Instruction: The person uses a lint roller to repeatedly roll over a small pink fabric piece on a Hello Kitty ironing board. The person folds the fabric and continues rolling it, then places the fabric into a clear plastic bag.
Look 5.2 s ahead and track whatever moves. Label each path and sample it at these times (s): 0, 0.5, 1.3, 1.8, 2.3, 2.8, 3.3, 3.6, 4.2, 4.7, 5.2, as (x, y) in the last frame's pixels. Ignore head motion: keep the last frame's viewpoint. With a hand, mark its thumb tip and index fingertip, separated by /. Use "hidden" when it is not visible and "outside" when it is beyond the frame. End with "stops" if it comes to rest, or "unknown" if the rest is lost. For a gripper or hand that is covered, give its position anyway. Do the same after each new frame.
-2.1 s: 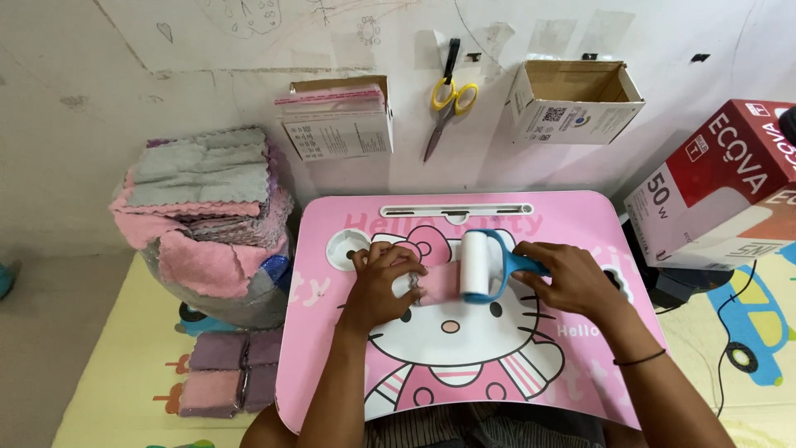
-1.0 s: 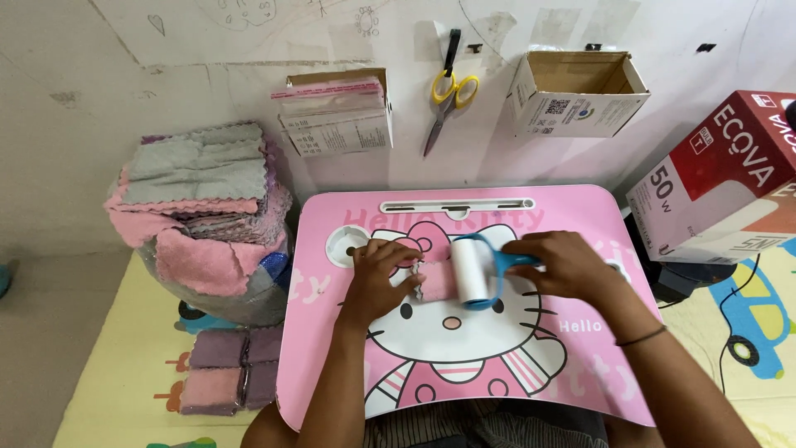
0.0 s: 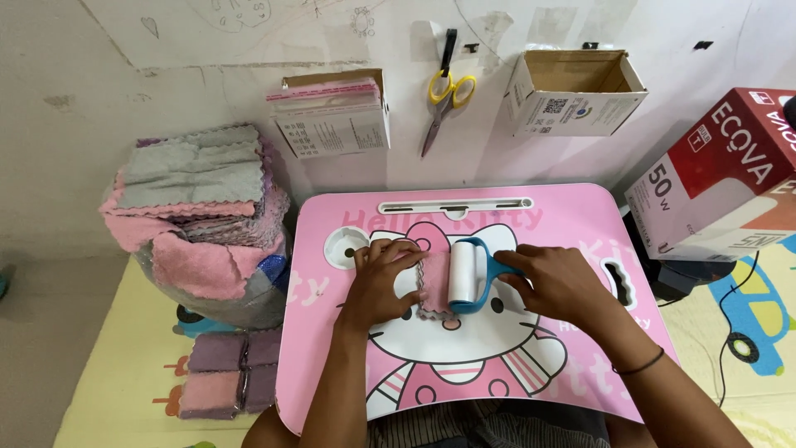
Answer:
blue-handled lint roller: (489, 271) (446, 267) (482, 283) (455, 286) (545, 270) (557, 252) (557, 252) (557, 254) (590, 224) (609, 48) (592, 99)
left hand: (428, 294)/(429, 257) (403, 287)/(411, 239) (402, 272)/(423, 264) (396, 265)/(417, 263) (402, 268)/(418, 265) (415, 286)/(417, 268) (420, 283)/(419, 277) (419, 280)/(416, 281) (422, 275)/(422, 267) stops
right hand: (502, 274)/(496, 262) (459, 268)/(456, 260) (497, 286)/(491, 273) (470, 292)/(462, 278) (560, 283)/(561, 265) (475, 287)/(474, 271) (447, 275)/(437, 263) (527, 263)/(523, 228) (602, 246)/(616, 231) (632, 98)/(618, 69) (605, 90)/(624, 45)

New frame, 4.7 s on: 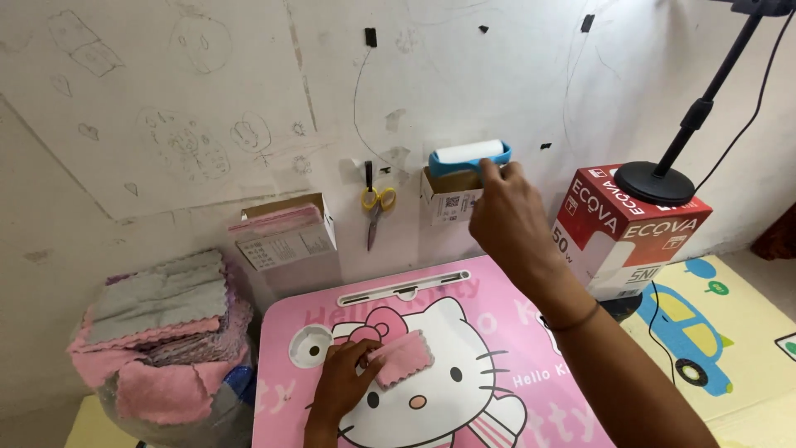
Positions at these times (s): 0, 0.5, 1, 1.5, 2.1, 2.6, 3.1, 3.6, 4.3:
blue-handled lint roller: (474, 164) (477, 195) stops
small folded pink cloth: (402, 358) (400, 358) (397, 354) (402, 358) (418, 344) (423, 339) stops
clear plastic bag: hidden hidden hidden hidden hidden hidden (269, 173) (345, 372) (390, 388)
left hand: (380, 359)/(382, 350) (379, 356)/(379, 352) (383, 359)/(376, 353) (388, 363)/(378, 379) (353, 328)/(348, 319) (271, 226)/(267, 212) (257, 213)/(262, 193) (334, 372)/(340, 360) (368, 374)/(381, 348)
right hand: (494, 195)/(482, 177) (463, 197)/(463, 172) (403, 361)/(405, 348) (397, 358)/(404, 365) (415, 339)/(413, 340) (422, 335)/(415, 330) (422, 335)/(414, 328) (429, 331)/(417, 323) (423, 337)/(417, 324)

